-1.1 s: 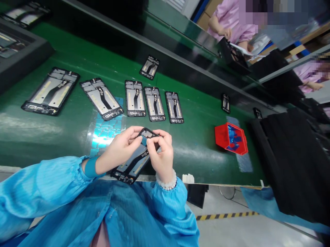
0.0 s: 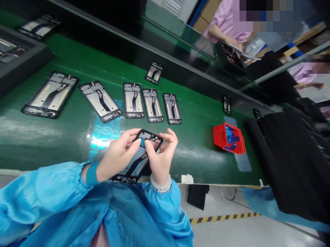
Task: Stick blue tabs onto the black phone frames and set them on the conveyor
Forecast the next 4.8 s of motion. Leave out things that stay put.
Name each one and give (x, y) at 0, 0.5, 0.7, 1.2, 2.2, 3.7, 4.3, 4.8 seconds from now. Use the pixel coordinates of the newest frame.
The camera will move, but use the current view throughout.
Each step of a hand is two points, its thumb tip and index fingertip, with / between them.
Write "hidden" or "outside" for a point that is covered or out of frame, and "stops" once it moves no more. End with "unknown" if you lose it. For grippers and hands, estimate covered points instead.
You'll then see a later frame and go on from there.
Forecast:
black phone frame: (137, 157) (141, 159) (138, 159) (140, 153) (133, 153) (133, 141) (151, 99) (161, 72)
black phone frame: (154, 73) (154, 73) (154, 73) (154, 73) (154, 73) (154, 73) (154, 73) (175, 100)
left hand: (141, 140)/(143, 131) (140, 141)/(148, 128) (140, 146)/(152, 130) (137, 142)/(142, 122) (134, 142)/(141, 124) unknown
right hand: (148, 142)/(158, 135) (149, 142)/(163, 130) (145, 142)/(160, 131) (139, 139)/(139, 135) (139, 135)/(138, 136) (143, 150)/(146, 134) (165, 60)/(168, 61) (170, 103)/(183, 87)

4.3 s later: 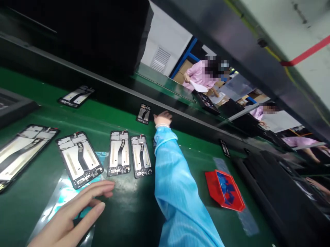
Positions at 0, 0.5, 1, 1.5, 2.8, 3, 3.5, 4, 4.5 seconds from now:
black phone frame: (139, 149) (150, 121) stops
black phone frame: (144, 114) (168, 157) (141, 219) (141, 219) (141, 219) (141, 219) (114, 244) (113, 245) outside
small blue tab: hidden hidden hidden hidden outside (117, 245) (128, 222) (119, 217) (118, 221)
clear sheet of blue tabs: (72, 202) (72, 202) (72, 202) (55, 233) (61, 242) stops
left hand: (101, 206)/(111, 188) (48, 216)/(64, 208) outside outside outside/(108, 217) (113, 227)/(116, 200) (119, 225)/(124, 200) (113, 226)/(123, 188) (112, 228)/(122, 187)
right hand: (154, 113)/(156, 112) (159, 158)/(170, 138) outside outside outside (132, 243)/(162, 209) (135, 226)/(130, 234) (126, 221)/(120, 225) (125, 224)/(119, 228)

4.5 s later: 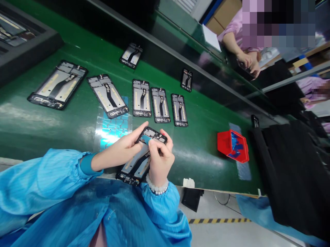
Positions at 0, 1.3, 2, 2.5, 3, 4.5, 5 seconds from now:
small blue tab: (146, 139) (146, 142) (147, 144) (149, 143) (149, 140) (150, 140) (255, 149)
left hand: (142, 143)/(147, 122) (144, 138)/(148, 135) (144, 142)/(144, 135) (145, 139)/(149, 124) (147, 141)/(151, 122) (144, 141)/(146, 125) (140, 129)/(142, 119)
right hand: (151, 141)/(147, 144) (151, 144)/(149, 145) (149, 146)/(148, 148) (155, 141)/(168, 133) (155, 140)/(166, 133) (151, 140)/(149, 143) (267, 146)/(269, 155)

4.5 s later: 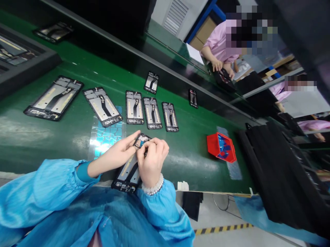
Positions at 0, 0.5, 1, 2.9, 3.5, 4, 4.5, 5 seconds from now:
black phone frame: (133, 165) (132, 158) (133, 160) hidden hidden hidden hidden hidden
black phone frame: (152, 82) (152, 82) (152, 82) (152, 82) (174, 77) (148, 158) (151, 156) (151, 156)
small blue tab: (143, 145) (238, 148) hidden hidden hidden hidden hidden hidden
clear sheet of blue tabs: (107, 137) (107, 137) (107, 137) (107, 137) (107, 137) (107, 137) (108, 150) (107, 148)
left hand: (137, 146)/(140, 131) (133, 136)/(136, 126) (134, 141)/(134, 125) unknown
right hand: (144, 145)/(142, 148) (247, 145)/(249, 153) (138, 150)/(134, 144) (171, 102)/(174, 101) (172, 93)/(184, 91) (147, 174)/(162, 158) (114, 193)/(113, 182) (92, 196)/(92, 191)

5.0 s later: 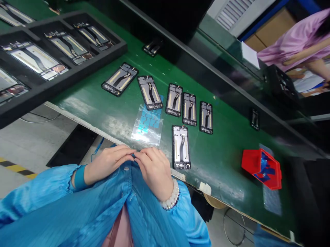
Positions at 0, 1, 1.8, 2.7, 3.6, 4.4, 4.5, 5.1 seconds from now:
black phone frame: (181, 147) (181, 147) (170, 140) (167, 144) stops
small blue tab: hidden (163, 141) (193, 143) (176, 129) (175, 129) (175, 132) stops
clear sheet of blue tabs: (147, 128) (152, 118) stops
left hand: (131, 157)/(135, 153) (163, 137)/(162, 137) (177, 130)/(178, 122) (176, 132)/(180, 123) (177, 131)/(180, 126) (175, 130)/(175, 130) stops
right hand: (136, 158)/(135, 155) (169, 151)/(161, 153) (175, 153)/(191, 145) (182, 130)/(179, 136) (181, 130)/(178, 135) (180, 132)/(177, 135) (179, 133)/(177, 134) (183, 133)/(179, 134)

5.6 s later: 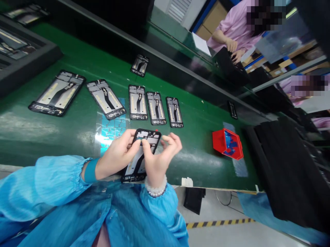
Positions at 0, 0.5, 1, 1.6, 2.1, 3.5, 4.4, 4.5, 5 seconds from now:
black phone frame: (140, 156) (140, 158) (137, 160) (134, 159) (137, 156) (136, 160) (132, 164) (135, 162) (193, 90)
small blue tab: (141, 143) (144, 142) (142, 143) (145, 141) (147, 138) hidden hidden hidden hidden
left hand: (140, 141)/(141, 135) (141, 141)/(146, 129) (140, 148)/(147, 130) (137, 148)/(144, 129) (138, 146)/(143, 126) (140, 141)/(142, 128) (136, 150)/(141, 129) (137, 148)/(141, 126) (137, 139)/(141, 128)
right hand: (147, 140)/(160, 138) (151, 142)/(161, 132) (147, 142)/(152, 136) (142, 143)/(139, 142) (149, 144)/(146, 145) (150, 141)/(150, 129) (142, 142)/(146, 141) (149, 144)/(152, 133) (191, 93)/(190, 94)

